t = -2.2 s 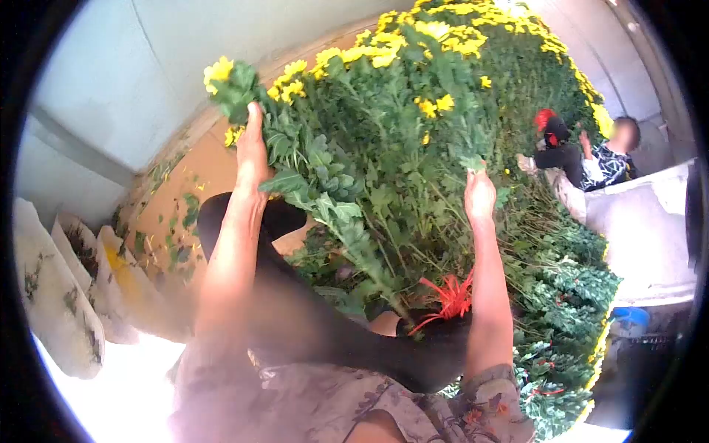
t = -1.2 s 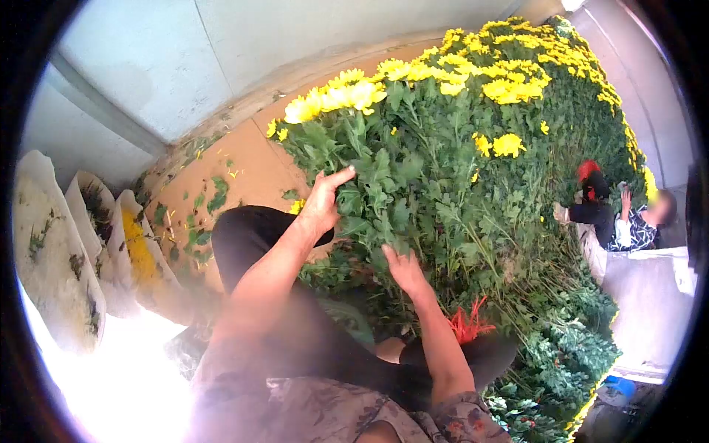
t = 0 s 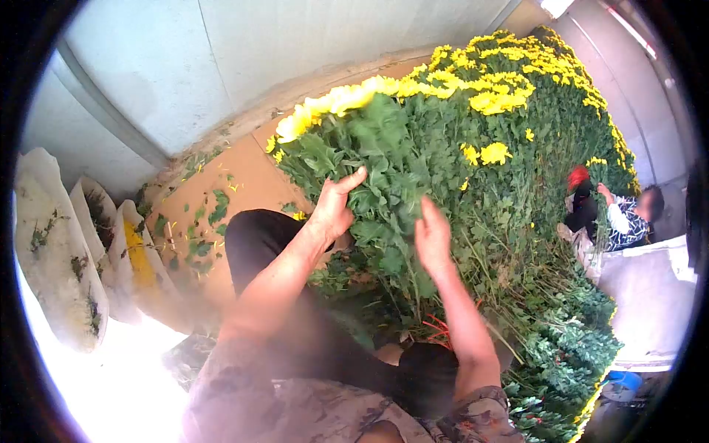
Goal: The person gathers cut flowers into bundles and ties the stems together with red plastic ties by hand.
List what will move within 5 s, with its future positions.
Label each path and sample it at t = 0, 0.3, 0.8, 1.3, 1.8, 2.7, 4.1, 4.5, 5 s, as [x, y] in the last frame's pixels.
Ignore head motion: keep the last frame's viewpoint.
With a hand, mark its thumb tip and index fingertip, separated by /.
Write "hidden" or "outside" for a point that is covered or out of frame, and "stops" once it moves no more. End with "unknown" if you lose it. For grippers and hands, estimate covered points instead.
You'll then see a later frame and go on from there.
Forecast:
bunch of yellow chrysanthemums: [371, 183] [362, 190] [255, 228] [279, 213] [258, 235] [317, 183] [251, 242] [240, 248] [233, 235]
left hand: [366, 170]/[367, 162] [362, 179]/[364, 169] [230, 221]/[233, 205] [259, 213]/[265, 201] [233, 225]/[242, 219] [286, 166]/[292, 159] [236, 246]/[247, 238] [228, 257]/[247, 248] [230, 258]/[249, 249]
right hand: [419, 221]/[423, 195] [395, 231]/[399, 207] [383, 298]/[382, 299] [450, 259]/[448, 253] [503, 191]/[514, 171] [387, 256]/[387, 235] [352, 304]/[347, 268] [429, 208]/[431, 198] [422, 187]/[431, 181]

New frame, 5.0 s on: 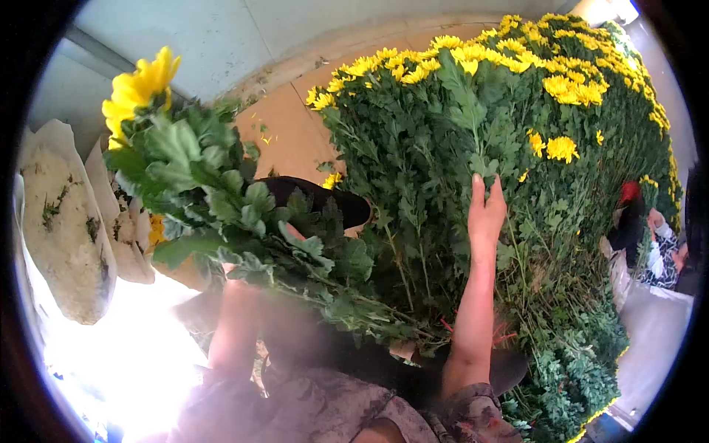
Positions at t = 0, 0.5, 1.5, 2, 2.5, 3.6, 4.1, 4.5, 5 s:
bunch of yellow chrysanthemums: [238, 216] [247, 196] [310, 146] [278, 150] [310, 142] [299, 154] [300, 164] [297, 161] [301, 166]
left hand: [231, 244]/[257, 232] [256, 234]/[269, 214] [326, 154]/[322, 136] [267, 146]/[284, 133] [311, 158]/[312, 122] [285, 151]/[302, 138] [278, 159]/[294, 136] [283, 156]/[296, 139] [282, 158]/[295, 146]
right hand: [481, 178]/[492, 170] [408, 153]/[429, 142] [349, 215]/[364, 184] [403, 177]/[418, 161] [386, 215]/[392, 172] [476, 205]/[499, 187] [476, 217]/[484, 214] [448, 195]/[465, 180] [467, 181]/[485, 190]

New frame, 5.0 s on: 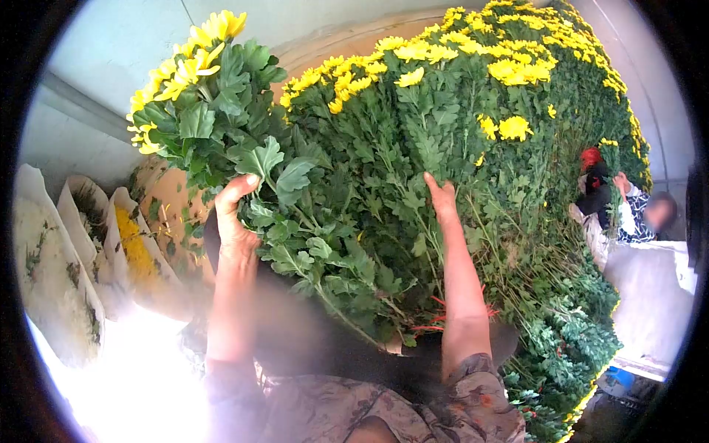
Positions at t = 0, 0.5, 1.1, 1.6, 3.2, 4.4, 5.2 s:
bunch of yellow chrysanthemums: [264, 183] [271, 180] [268, 174] [277, 165] hidden [471, 316] [461, 301]
left hand: [246, 177]/[256, 165] [247, 177]/[260, 166] [257, 179]/[261, 160] [273, 176]/[263, 151] unknown
right hand: [424, 174]/[444, 180] [404, 182]/[419, 167] [435, 211]/[452, 187] [445, 239]/[461, 206] unknown

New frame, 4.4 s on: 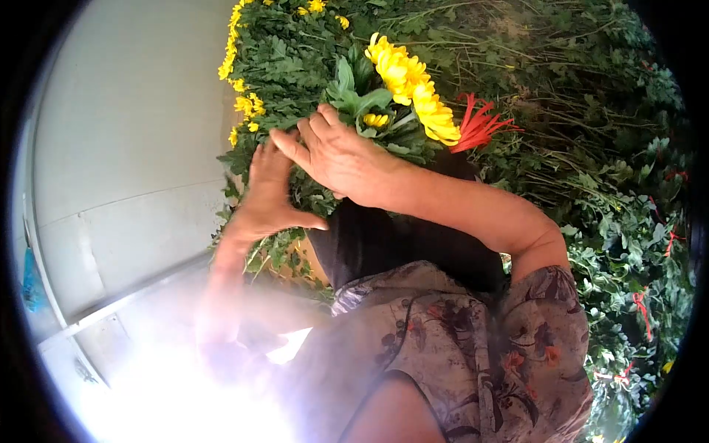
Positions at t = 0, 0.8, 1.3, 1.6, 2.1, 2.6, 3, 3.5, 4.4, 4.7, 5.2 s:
bunch of yellow chrysanthemums: [349, 133] [346, 129] [239, 145] [253, 153] [264, 152] [264, 147] [239, 168] [308, 144] [309, 191] [307, 189] [306, 195]
red plastic tie: hidden hidden hidden hidden [511, 141] [529, 142] [301, 149] [320, 225] [327, 120] [313, 119] [320, 107]
left hand: [319, 218]/[288, 132] [326, 177]/[301, 138] [251, 198]/[254, 164] [263, 212]/[264, 176] [271, 214]/[272, 172] [264, 203]/[273, 188] [254, 204]/[259, 191] [296, 195]/[297, 148] [360, 151]/[348, 124] [348, 139]/[345, 135] [348, 160]/[344, 150]
right hand: [330, 176]/[284, 131] [347, 276]/[351, 272] [493, 129]/[488, 146] [481, 129]/[467, 141] [535, 140]/[515, 145] [609, 152]/[593, 139] [331, 160]/[334, 168] [344, 272]/[355, 262] [340, 60]/[344, 93] [301, 86]/[318, 96] [306, 117]/[310, 124]

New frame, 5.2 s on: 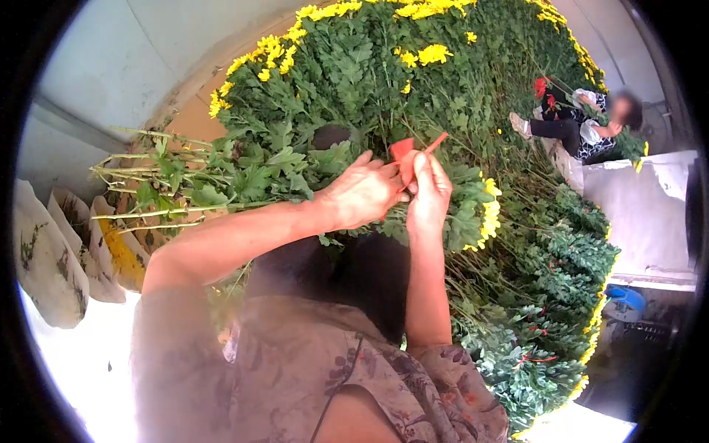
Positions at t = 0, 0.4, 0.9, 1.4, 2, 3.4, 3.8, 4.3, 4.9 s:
bunch of yellow chrysanthemums: [321, 194] [339, 204] stops
red plastic tie: [419, 158] [396, 176] [394, 176] [401, 173] [392, 184] [385, 198] [385, 215] [385, 201] [389, 206]
left hand: [388, 203]/[390, 193] [406, 164]/[400, 168] [398, 175]/[403, 171] [398, 166]/[392, 158] [413, 144]/[393, 162] [380, 196]/[385, 193] [380, 199]/[388, 193] [384, 193]/[390, 183] [383, 197]/[389, 190]
right hand: [413, 156]/[401, 159] [426, 179]/[412, 183] [404, 181]/[406, 181] [409, 171]/[405, 168] [387, 207]/[386, 210] [396, 199]/[396, 193] [390, 207]/[396, 198] [396, 201]/[399, 192] [399, 202]/[403, 200]

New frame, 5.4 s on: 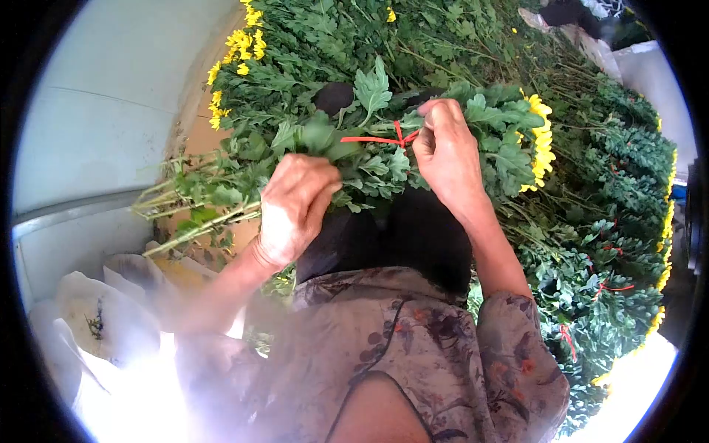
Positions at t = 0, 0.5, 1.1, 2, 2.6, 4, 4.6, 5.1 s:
bunch of yellow chrysanthemums: [360, 161] [360, 161] [320, 168] [483, 112] [542, 120] hidden hidden hidden
red plastic tie: [397, 141] [393, 144] [385, 142] [572, 123] [611, 141] hidden hidden hidden
left hand: [333, 187]/[335, 172] [364, 158]/[363, 147] [362, 175]/[360, 164] [311, 187]/[303, 117] [225, 149]/[230, 144] [349, 150]/[348, 136] [319, 126]/[319, 119] [323, 135]/[321, 127]
right hand: [424, 134]/[429, 115] [419, 140]/[423, 120] [416, 139]/[419, 119] [583, 150]/[549, 112] [626, 170]/[608, 133] [579, 110]/[569, 105] [345, 112]/[344, 88] [333, 102]/[333, 83]

